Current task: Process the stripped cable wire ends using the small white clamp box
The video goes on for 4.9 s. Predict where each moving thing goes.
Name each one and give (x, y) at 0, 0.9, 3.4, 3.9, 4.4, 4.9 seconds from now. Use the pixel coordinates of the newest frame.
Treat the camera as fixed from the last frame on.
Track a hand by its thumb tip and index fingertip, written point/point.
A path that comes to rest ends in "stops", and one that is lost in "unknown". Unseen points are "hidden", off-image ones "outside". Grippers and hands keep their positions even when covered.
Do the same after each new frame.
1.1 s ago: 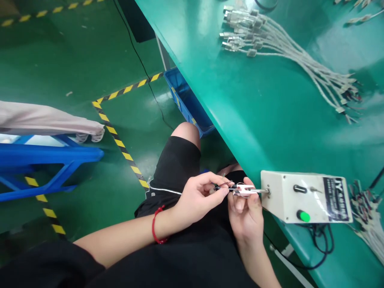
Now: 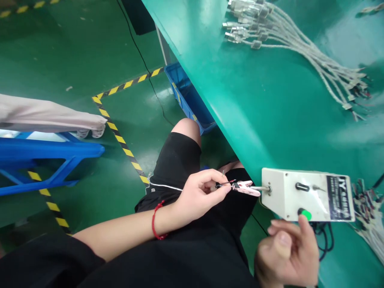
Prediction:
left hand: (231, 189)/(227, 188) (227, 188)/(221, 189) (227, 207)/(229, 201) (226, 204)/(226, 197) (229, 208)/(228, 201) (229, 208)/(228, 202)
right hand: (280, 230)/(302, 220) (261, 220)/(267, 207) unknown

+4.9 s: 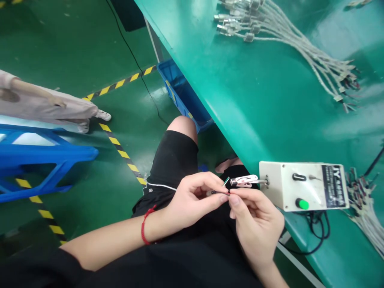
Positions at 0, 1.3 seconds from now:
left hand: (229, 202)/(228, 196) (228, 183)/(223, 181)
right hand: (230, 197)/(232, 192) (254, 182)/(245, 174)

